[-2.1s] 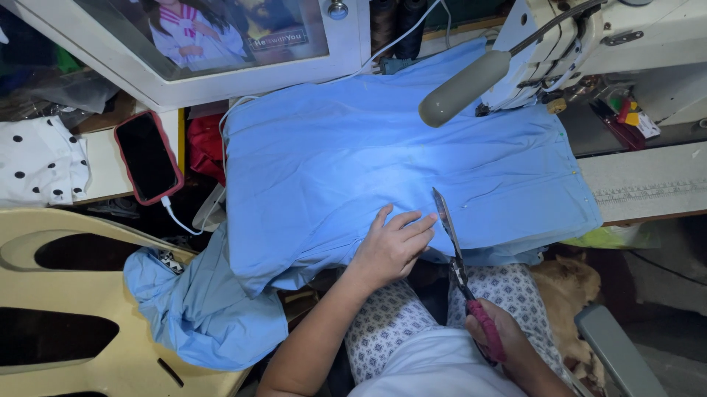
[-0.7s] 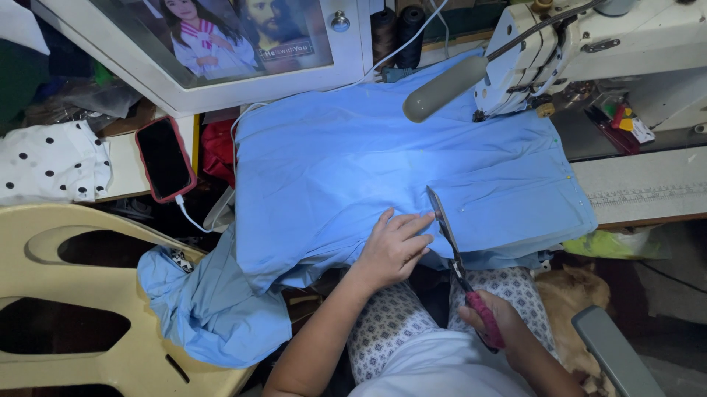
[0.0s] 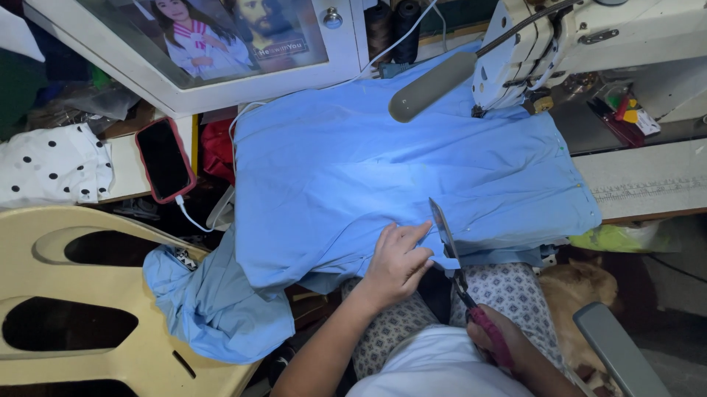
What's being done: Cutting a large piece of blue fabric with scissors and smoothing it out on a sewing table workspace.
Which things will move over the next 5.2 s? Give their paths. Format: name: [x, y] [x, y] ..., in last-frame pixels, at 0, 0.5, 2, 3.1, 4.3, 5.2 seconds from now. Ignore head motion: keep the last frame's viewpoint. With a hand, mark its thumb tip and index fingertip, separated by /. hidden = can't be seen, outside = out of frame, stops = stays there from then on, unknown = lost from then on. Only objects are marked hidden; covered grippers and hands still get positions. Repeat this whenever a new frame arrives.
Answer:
pink-handled scissors: [463, 287] [466, 289] [466, 295] [470, 295] [478, 306] [476, 307]
left hand: [431, 262]/[426, 261] [440, 266]/[431, 267] [408, 190]/[405, 186] [406, 159]/[407, 136] [418, 192]/[403, 147] [425, 197]/[402, 143]
right hand: [469, 324]/[478, 333] [463, 321]/[477, 332] [465, 332]/[478, 337] [472, 333]/[482, 340] [482, 344]/[496, 351] [484, 342]/[497, 349]

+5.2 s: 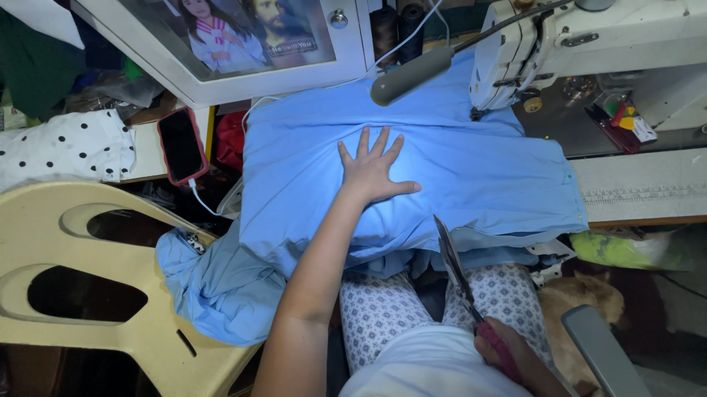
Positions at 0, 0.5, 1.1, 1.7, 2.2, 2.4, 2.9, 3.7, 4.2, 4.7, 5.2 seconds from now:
pink-handled scissors: [468, 301] [493, 311] [615, 200] [612, 171] [607, 166] stops
left hand: [420, 188]/[402, 137] [416, 185]/[403, 133] [416, 187]/[402, 136] [415, 187]/[401, 136] [417, 191]/[402, 141] [412, 179]/[400, 140] [271, 233]/[257, 221] [284, 136]/[269, 121] [388, 198]/[377, 158] [396, 194]/[404, 169] [401, 190]/[405, 194]
right hand: [473, 335]/[486, 343] [525, 372]/[511, 333] [615, 240]/[627, 245] [614, 211]/[637, 193] [509, 213]/[523, 176] [506, 214]/[523, 176] [490, 203]/[502, 174] [483, 155]/[495, 132] [479, 157]/[494, 132] [494, 192]/[512, 160] [598, 203]/[609, 185]

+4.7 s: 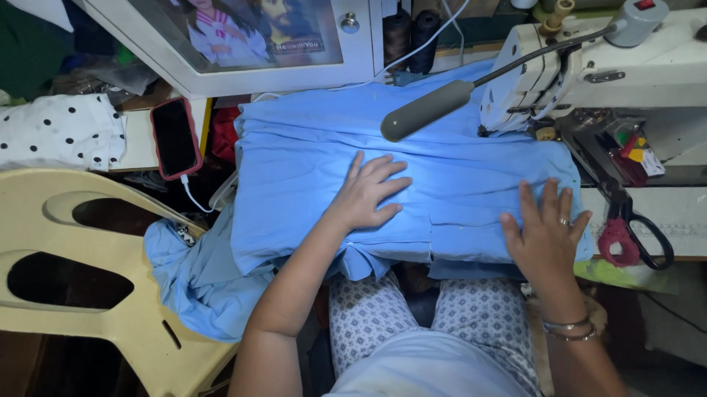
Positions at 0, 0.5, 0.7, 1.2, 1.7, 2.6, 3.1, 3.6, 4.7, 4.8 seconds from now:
large blue fabric: [400, 180] [399, 177] [399, 175] [396, 177] [399, 179] [395, 176] [390, 175] [386, 174] stops
pink-handled scissors: [617, 198] [617, 200] [617, 203] [618, 208] [549, 307] [472, 314] [450, 280] [440, 272] [436, 266] [437, 266]
left hand: [400, 208]/[411, 183] [406, 205]/[410, 210] [402, 205]/[418, 207] [411, 211]/[419, 203] [412, 209]/[422, 205] [415, 221]/[418, 211] [411, 223]/[418, 208] [410, 225]/[418, 207] [411, 229]/[421, 201] [411, 230]/[422, 198]
right hand: [503, 217]/[523, 184] [606, 234]/[619, 217] [623, 243]/[639, 224] [616, 257]/[634, 250] [548, 369]/[555, 352] [483, 344]/[492, 360] [448, 308]/[459, 328] [438, 296]/[445, 316] stops

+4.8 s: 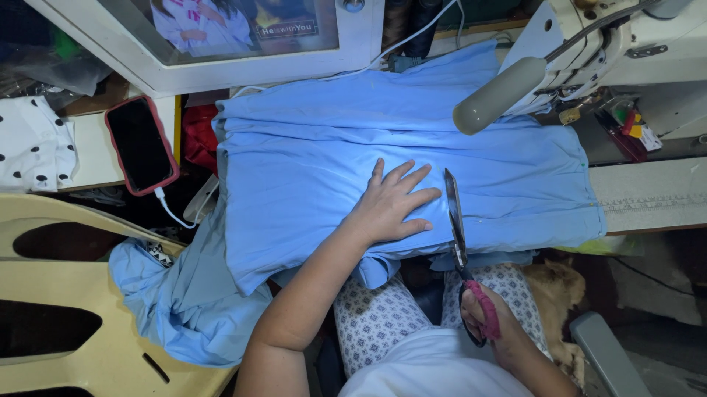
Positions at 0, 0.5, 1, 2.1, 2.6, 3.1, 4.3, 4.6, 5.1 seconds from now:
pink-handled scissors: [463, 264] [465, 273] [466, 275] [462, 262] [462, 263] [459, 247] [459, 246] [458, 234] [458, 235]
left hand: [431, 228]/[438, 193] [430, 230]/[434, 185] [432, 230]/[431, 180] unknown
right hand: [464, 290]/[472, 311] [466, 299]/[474, 319] [460, 303]/[477, 323] [464, 287]/[476, 311] [461, 290]/[478, 312] [462, 271]/[475, 294] [460, 270]/[479, 295] [461, 258]/[475, 277] [460, 259]/[476, 277]

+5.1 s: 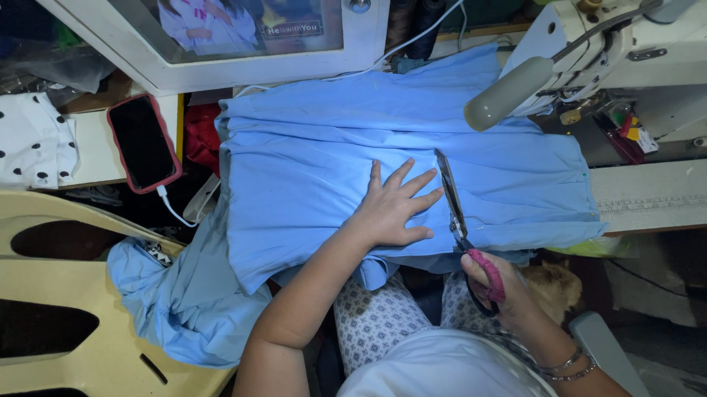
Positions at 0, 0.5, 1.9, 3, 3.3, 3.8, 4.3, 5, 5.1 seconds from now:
large blue fabric: [398, 173] [413, 176] [416, 182] [403, 177] [399, 179] [402, 176] [405, 178] [400, 178] [398, 177]
pink-handled scissors: [460, 235] [553, 301] [625, 225] [628, 180] stops
left hand: [433, 236]/[443, 190] [437, 244]/[441, 205] [395, 233]/[389, 213] [343, 225]/[319, 203] [319, 194]/[295, 174] [329, 160]/[303, 137] [330, 162]/[303, 138] [317, 210]/[290, 189] [314, 210]/[288, 189]
right hand: [462, 258]/[478, 277] [569, 343]/[595, 365] [606, 256]/[628, 271] [533, 189]/[543, 163] [505, 195]/[513, 162] [509, 153]/[513, 125] [534, 143]/[531, 129] [543, 175]/[548, 161] [529, 172]/[539, 159]

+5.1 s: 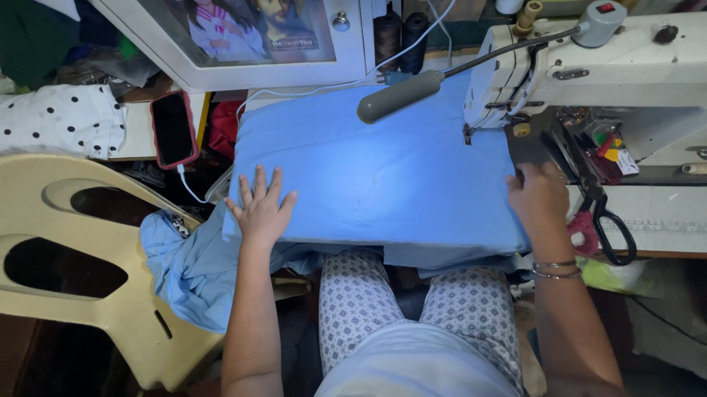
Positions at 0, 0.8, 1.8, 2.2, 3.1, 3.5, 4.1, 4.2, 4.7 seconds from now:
large blue fabric: [377, 171] [376, 171] [382, 172] [382, 177] [379, 192] [378, 197] [374, 203] [373, 205] [374, 209]
pink-handled scissors: [593, 193] [593, 193] [603, 195] [602, 226] [426, 312] [430, 356] [419, 353] [418, 352] [408, 355]
left hand: [295, 190]/[278, 171] [237, 186]/[233, 178] [380, 251]/[376, 239] [381, 245]/[383, 232] [387, 270]/[385, 271] [386, 277]/[393, 273] [390, 283]/[394, 277] [392, 286]/[395, 283] [392, 289]/[395, 290]
right hand: [507, 180]/[520, 169] [517, 170]/[522, 160] [591, 236]/[608, 222] [588, 276]/[607, 263] [423, 344]/[434, 340] [430, 384]/[440, 395] [417, 378]/[426, 387] [416, 375]/[424, 384] [403, 375]/[414, 389]

